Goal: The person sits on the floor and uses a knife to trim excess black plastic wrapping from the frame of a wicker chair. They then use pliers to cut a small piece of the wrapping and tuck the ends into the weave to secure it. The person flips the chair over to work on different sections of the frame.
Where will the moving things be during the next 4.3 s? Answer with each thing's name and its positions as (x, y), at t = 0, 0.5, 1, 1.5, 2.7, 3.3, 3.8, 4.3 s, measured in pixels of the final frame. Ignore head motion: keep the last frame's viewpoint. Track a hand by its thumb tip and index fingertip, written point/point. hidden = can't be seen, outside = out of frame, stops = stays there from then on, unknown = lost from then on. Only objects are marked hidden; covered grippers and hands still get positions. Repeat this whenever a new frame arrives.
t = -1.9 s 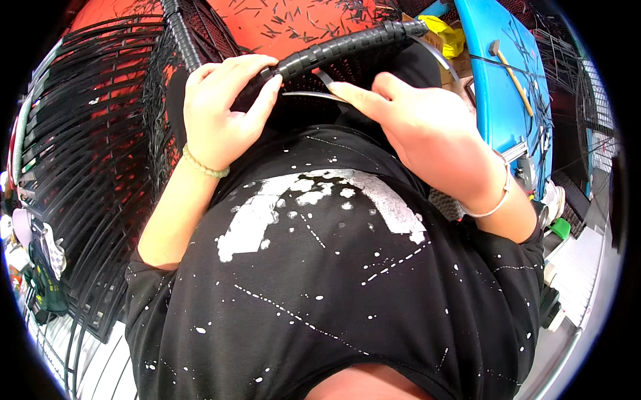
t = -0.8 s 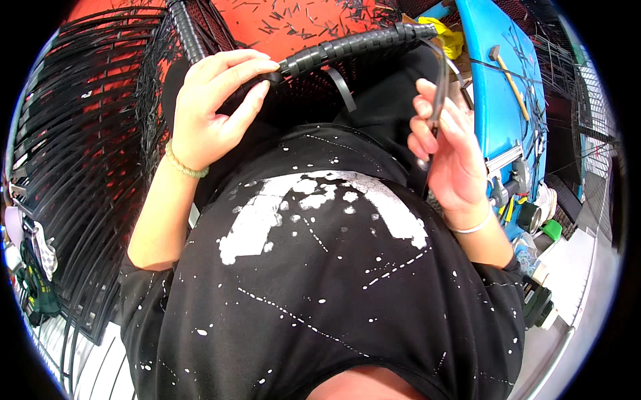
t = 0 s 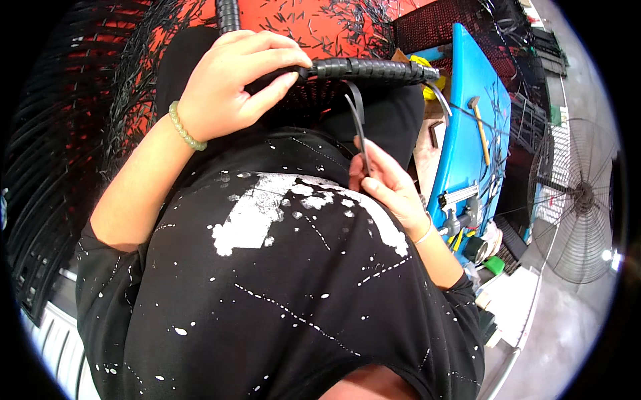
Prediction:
black wicker chair frame: (325, 70) (323, 69) (329, 69) (326, 71) (332, 68) (335, 69) (343, 70) (339, 66)
long metal knife: (362, 142) (359, 115) (367, 112) (368, 108) (365, 91) (370, 89) (363, 95) (360, 91)
left hand: (283, 76)/(300, 63) (291, 75)/(307, 60) (293, 74)/(310, 60) (295, 77)/(309, 61) (292, 82)/(304, 59) (293, 81)/(306, 60) (306, 80)/(316, 61) (303, 74)/(312, 58)
right hand: (364, 184)/(355, 140) (379, 152)/(367, 109) (387, 153)/(379, 111) (381, 144)/(375, 104) (408, 129)/(389, 100) (407, 114)/(394, 100) (389, 126)/(382, 109) (377, 114)/(375, 107)

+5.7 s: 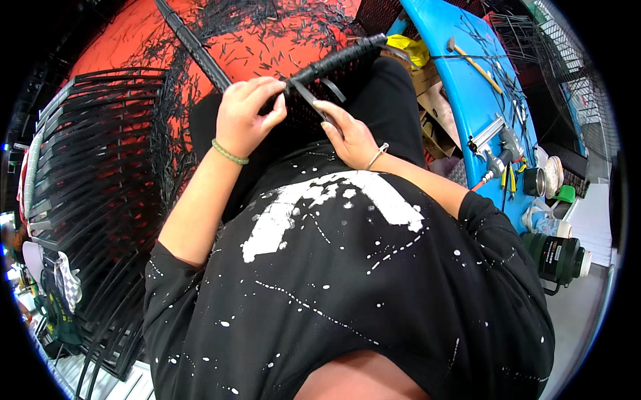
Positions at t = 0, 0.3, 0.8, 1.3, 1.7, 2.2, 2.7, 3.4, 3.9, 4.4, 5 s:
black wicker chair frame: (302, 78) (296, 87) (298, 85) (303, 84) (295, 88) (292, 89) (294, 87) (294, 86) (295, 84) (297, 83) hidden
long metal knife: (314, 103) (310, 83) (319, 107) (312, 92) (351, 40) (334, 87) (322, 73) (315, 79) (316, 89) (324, 93) (322, 94)
right hand: (324, 123)/(318, 100) (321, 114)/(315, 88) (343, 133)/(325, 112) (334, 113)/(316, 96) (376, 87)/(355, 48) (379, 102)/(353, 85) (361, 79)/(352, 63) (357, 82)/(328, 74) (360, 97)/(331, 88) (365, 111)/(337, 96) (362, 109)/(336, 95)

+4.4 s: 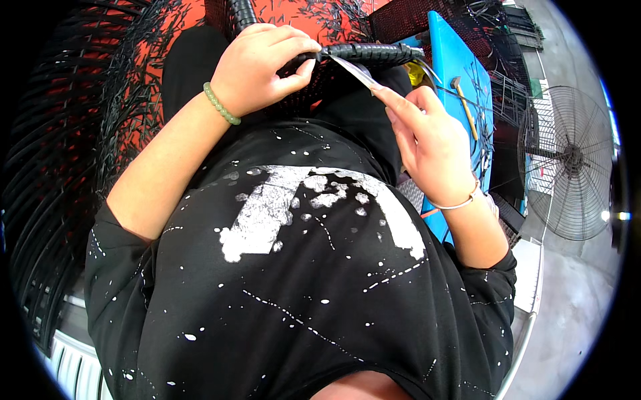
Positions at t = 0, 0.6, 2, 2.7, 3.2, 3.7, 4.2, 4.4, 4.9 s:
black wicker chair frame: (334, 52) hidden (333, 50) (333, 47) (330, 46) (325, 46) (336, 65) (332, 65) (331, 71)
long metal knife: (363, 78) (362, 78) (354, 66) (349, 57) (345, 53) (346, 46) (361, 28) (366, 12) (376, 32)
right hand: (395, 116)/(377, 88) (395, 114)/(378, 87) (393, 94)/(376, 74) (383, 69)/(370, 60) (386, 67)/(367, 52) (383, 46)/(372, 41) (355, 10)/(370, 3) outside (476, 3)/(430, 48)

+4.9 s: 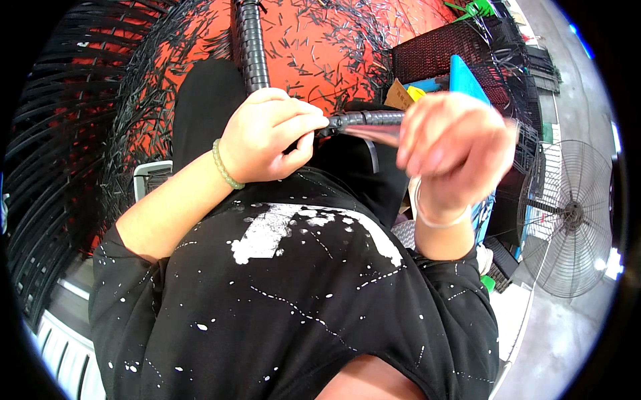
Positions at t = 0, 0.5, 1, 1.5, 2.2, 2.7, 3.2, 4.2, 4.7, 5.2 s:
black wicker chair frame: (340, 122) (342, 122) (325, 119) (305, 106) (298, 96) (292, 96) (292, 96) (347, 117) (347, 113) (352, 116)
long metal knife: (383, 134) (350, 73) (368, 92) (411, 136) (414, 147) (415, 148) (434, 193) hidden hidden hidden
short black plastic strip: hidden hidden hidden (317, 114) (308, 100) (323, 93) (318, 153) hidden hidden hidden
left hand: (304, 130)/(322, 121) (306, 131)/(323, 121) (307, 127)/(321, 111) (314, 115)/(313, 101) (309, 116)/(313, 91) (325, 116)/(322, 78) (309, 171)/(318, 136) (347, 129)/(333, 118) (345, 134)/(346, 124) (345, 135)/(346, 126)
right hand: (499, 117)/(435, 153) outside/(340, 9) outside/(365, 21) (382, 25)/(377, 48) (365, 17)/(362, 41) (366, 18)/(362, 41) (468, 102)/(450, 124) (455, 227)/(452, 226) (455, 213)/(454, 215) (472, 235)/(472, 237)

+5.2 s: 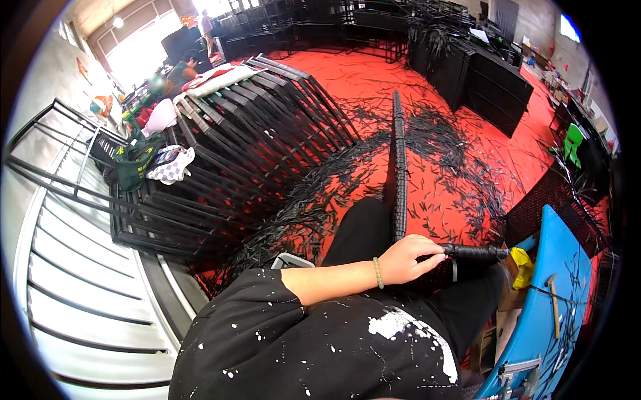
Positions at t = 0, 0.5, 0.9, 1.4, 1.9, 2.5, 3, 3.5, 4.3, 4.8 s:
black wicker chair frame: (447, 252) (446, 252) (447, 250) (443, 249) (443, 249) (443, 249) (443, 249) (443, 249) (443, 249) (431, 238)
yellow-handled pliers: hidden hidden (448, 335) (453, 337) (451, 308) (437, 304) (456, 295) (549, 328) (544, 331) (540, 333)
short black plastic strip: hidden hidden hidden (437, 252) (437, 267) (434, 270) (430, 273) (429, 259) (429, 228) (426, 231)
left hand: (438, 260)/(441, 256) (437, 260)/(439, 255) (436, 260)/(436, 258) (429, 260)/(434, 256) (428, 270)/(434, 269) (426, 272)/(429, 271) (423, 272)/(427, 273) (424, 265)/(430, 260) (427, 237)/(427, 237) (424, 244)/(423, 240)

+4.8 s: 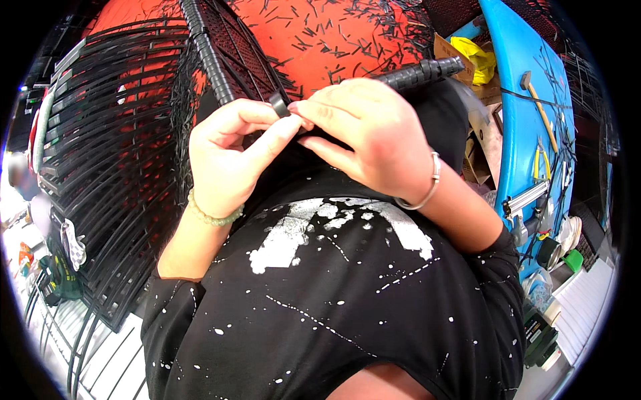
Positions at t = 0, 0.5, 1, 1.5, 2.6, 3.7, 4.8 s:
black wicker chair frame: (301, 105) (299, 123) (324, 116) (326, 108) (323, 111) (323, 111) (335, 108)
short black plastic strip: (279, 105) (300, 99) (310, 117) (293, 118) (287, 127) (301, 124) (314, 115)
left hand: (290, 127)/(283, 122) (276, 94)/(262, 64) (276, 99)/(296, 79) (279, 99)/(291, 85) (282, 112)/(289, 99) (286, 115)/(295, 107) (304, 120)/(300, 107)
right hand: (314, 138)/(308, 115) (317, 140)/(325, 133) (318, 150)/(322, 138) (310, 150)/(325, 156) (313, 153)/(320, 150) (318, 146)/(320, 137) (325, 138)/(326, 130)

